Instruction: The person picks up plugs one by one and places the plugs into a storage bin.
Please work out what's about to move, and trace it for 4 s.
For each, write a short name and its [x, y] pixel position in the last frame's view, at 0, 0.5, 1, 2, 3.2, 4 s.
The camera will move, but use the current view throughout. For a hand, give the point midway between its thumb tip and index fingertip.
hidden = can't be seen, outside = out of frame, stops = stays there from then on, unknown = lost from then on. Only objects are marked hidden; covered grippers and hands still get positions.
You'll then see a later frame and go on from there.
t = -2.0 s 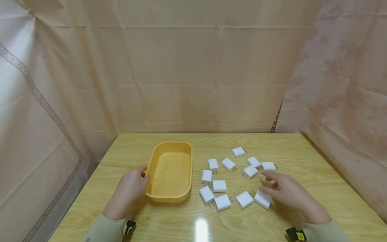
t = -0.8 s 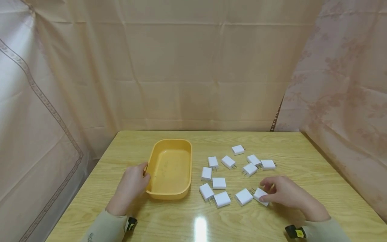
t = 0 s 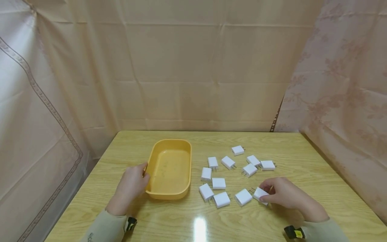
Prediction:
white charger plug: [261, 196] [261, 194] [259, 192] [255, 171] [228, 160] [206, 159]
right hand: [259, 195] [258, 194] [259, 193] [255, 172] [230, 162] [207, 161]

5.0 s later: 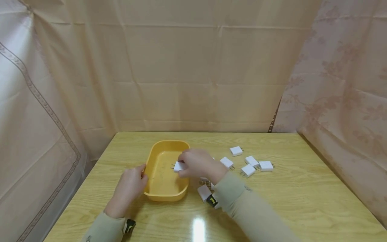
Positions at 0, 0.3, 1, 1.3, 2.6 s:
white charger plug: [180, 167] [177, 169] [166, 189] stops
right hand: [180, 169] [178, 170] [179, 173] [177, 175] [199, 162]

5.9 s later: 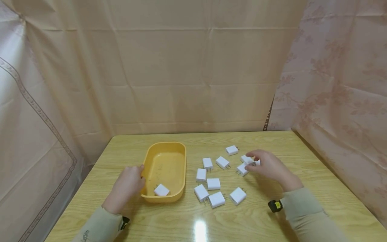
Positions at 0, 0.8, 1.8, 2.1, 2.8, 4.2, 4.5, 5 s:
white charger plug: [243, 169] [243, 169] [243, 168] [243, 170] [245, 172] [244, 165] [244, 161] [245, 159]
right hand: [246, 161] [243, 165] [241, 168] [241, 170] [241, 172] [242, 165] [243, 161] [243, 159]

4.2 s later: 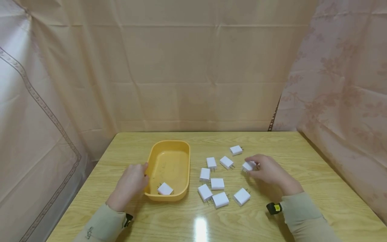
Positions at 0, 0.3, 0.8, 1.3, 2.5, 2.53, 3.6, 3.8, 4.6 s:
white charger plug: [249, 166] [249, 162] [250, 159] [243, 160] [213, 156] [213, 156] [191, 158] [188, 161] [179, 173]
right hand: [247, 166] [248, 161] [248, 160] [240, 160] [212, 158] [212, 158] [191, 159] [187, 162] [178, 174]

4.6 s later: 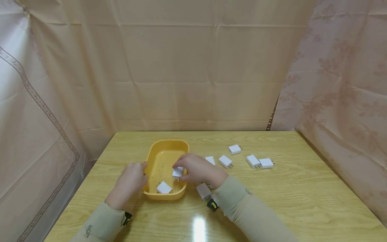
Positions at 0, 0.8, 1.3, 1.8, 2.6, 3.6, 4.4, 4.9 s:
right hand: [178, 173] [178, 174] [179, 172] [187, 167] [205, 160] [222, 163] [231, 167] [233, 171]

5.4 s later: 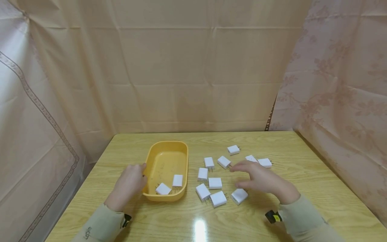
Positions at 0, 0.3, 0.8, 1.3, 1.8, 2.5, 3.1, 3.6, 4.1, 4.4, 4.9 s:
white charger plug: [239, 196] [239, 196] [239, 196] [239, 196] [239, 195] [239, 195] [239, 192] [241, 182] [237, 168] [234, 160] [226, 155]
right hand: [232, 177] [234, 183] [235, 191] [236, 194] [236, 197] [237, 198] [237, 193] [240, 183] [236, 169] [232, 161] [224, 157]

